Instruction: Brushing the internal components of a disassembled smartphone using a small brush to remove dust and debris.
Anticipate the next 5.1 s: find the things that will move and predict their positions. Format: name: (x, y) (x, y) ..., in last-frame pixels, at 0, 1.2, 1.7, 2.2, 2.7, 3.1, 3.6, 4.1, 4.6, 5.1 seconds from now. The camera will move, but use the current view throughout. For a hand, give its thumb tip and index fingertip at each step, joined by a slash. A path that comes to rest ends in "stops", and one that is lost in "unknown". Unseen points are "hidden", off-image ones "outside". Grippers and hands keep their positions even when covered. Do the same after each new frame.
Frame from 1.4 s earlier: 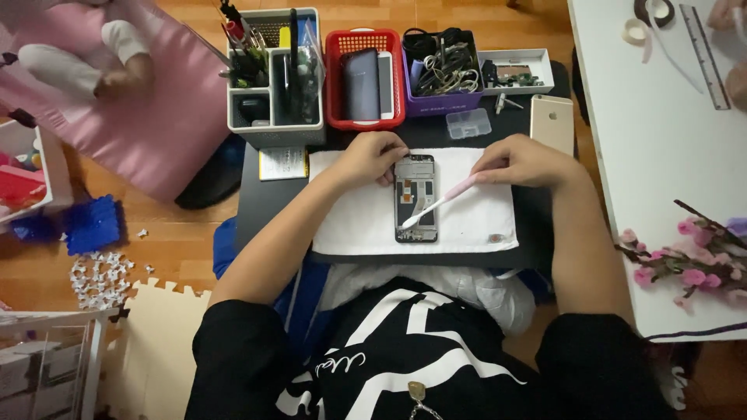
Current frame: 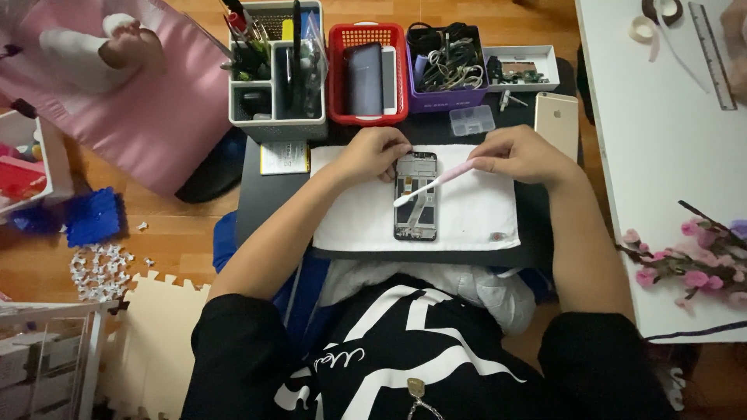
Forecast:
pink and white toothbrush: (441, 180) (436, 178) (434, 196) (437, 170) (438, 168) (438, 167) (442, 160) (444, 154) (447, 144) (457, 140)
right hand: (468, 162)/(463, 155) (466, 162)/(462, 156) (460, 177)/(455, 171) (467, 151)/(463, 144) (470, 152)/(467, 145) (469, 153)/(467, 146) (476, 146)/(474, 139) (478, 139)/(477, 135) (484, 134)/(482, 128) (498, 130)/(495, 126)

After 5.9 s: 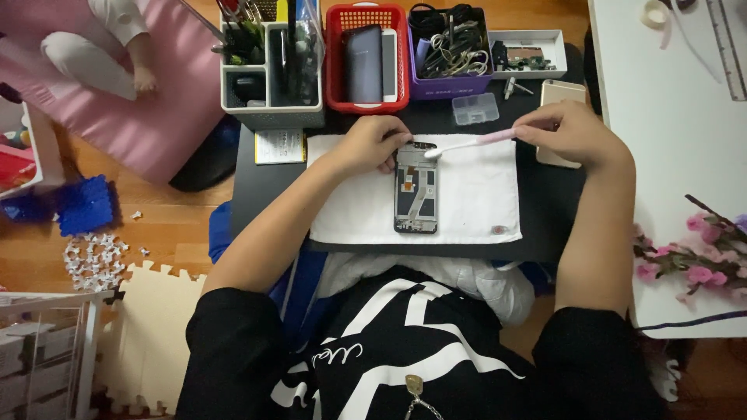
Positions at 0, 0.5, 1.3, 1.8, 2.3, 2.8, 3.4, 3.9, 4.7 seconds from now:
pink and white toothbrush: (475, 142) (475, 146) (479, 161) (446, 167) (444, 172) (441, 163) (436, 170) (436, 164) (432, 186)
right hand: (516, 130)/(511, 132) (519, 136)/(509, 137) (502, 132)/(493, 138) (475, 135)/(469, 139) (471, 143)/(469, 147) (473, 137)/(471, 141) (466, 143)/(464, 145) (469, 137)/(467, 140) (456, 157)/(455, 161)

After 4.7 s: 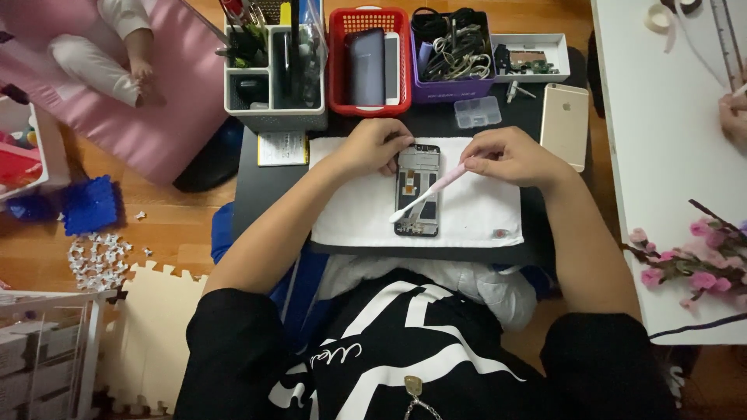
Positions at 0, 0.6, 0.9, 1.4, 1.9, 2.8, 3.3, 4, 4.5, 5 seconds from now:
pink and white toothbrush: (434, 189) (437, 177) (439, 171) (441, 167) (445, 166) (446, 176) (459, 169) (450, 170) stops
disassembled smartphone: (417, 190) (417, 190) (418, 189) (418, 190) (419, 190) (432, 184) stops
right hand: (458, 160)/(457, 164) (469, 153)/(467, 155) (473, 146)/(470, 149) (476, 142)/(473, 143) (481, 142)/(479, 142) (475, 153)/(473, 153) (490, 140)/(487, 141) (482, 145)/(479, 145) stops

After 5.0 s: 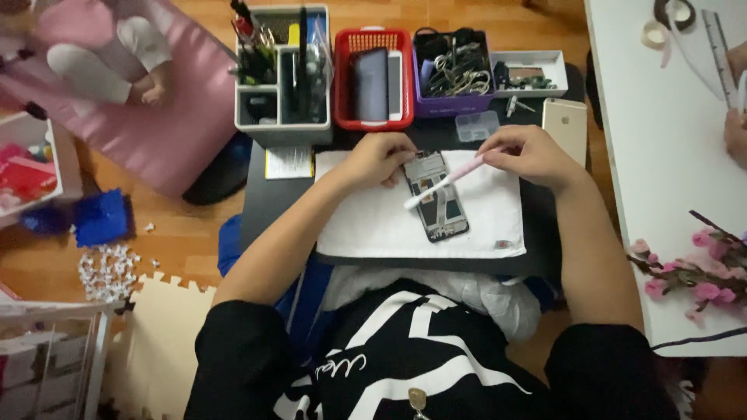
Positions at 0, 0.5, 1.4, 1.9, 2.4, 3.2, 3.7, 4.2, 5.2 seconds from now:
right hand: (479, 157)/(478, 155) (482, 173)/(480, 171) (482, 162)/(479, 160) (485, 167)/(482, 167) (483, 164)/(481, 165) (481, 163)/(477, 163) (482, 164)/(476, 164) (489, 145)/(485, 146) (485, 161)/(480, 160)

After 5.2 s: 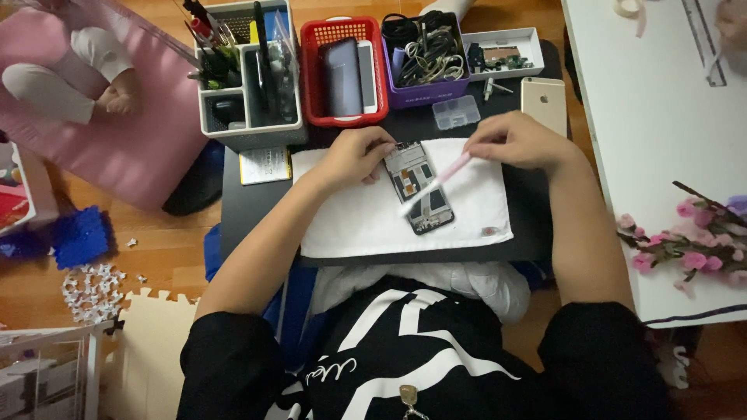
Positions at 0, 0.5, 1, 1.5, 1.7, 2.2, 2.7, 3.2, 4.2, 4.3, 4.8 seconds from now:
right hand: (464, 149)/(460, 148) (468, 142)/(465, 144) (465, 156)/(462, 158) (470, 161)/(463, 161) (464, 143)/(459, 141) (463, 146)/(459, 139) (463, 150)/(460, 150) (467, 142)/(466, 145) (472, 146)/(470, 150) (478, 149)/(475, 153) (482, 150)/(478, 152)

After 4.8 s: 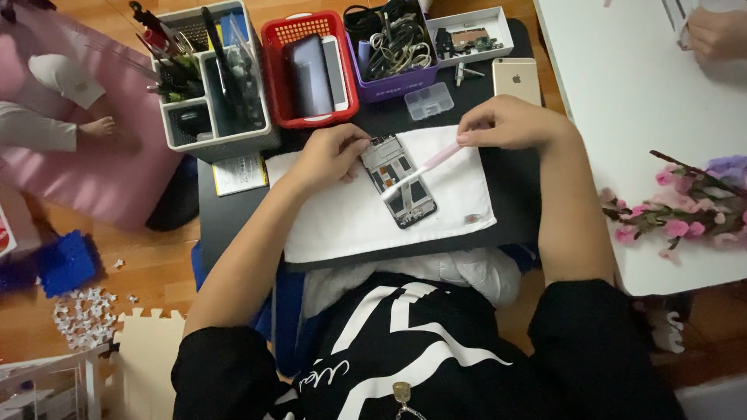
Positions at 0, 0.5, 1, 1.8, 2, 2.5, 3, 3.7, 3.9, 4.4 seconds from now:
pink and white toothbrush: (424, 168) (428, 172) (420, 160) (417, 162) (420, 164) (429, 175) (423, 159) (420, 158) (419, 145) (416, 124)
right hand: (456, 139)/(453, 141) (453, 136)/(450, 135) (449, 124)/(444, 127) (447, 129)/(444, 131) (448, 136)/(444, 136) (460, 148)/(456, 153) (456, 133)/(449, 132) (456, 140)/(448, 135) (455, 122)/(447, 123) (454, 101)/(449, 96)

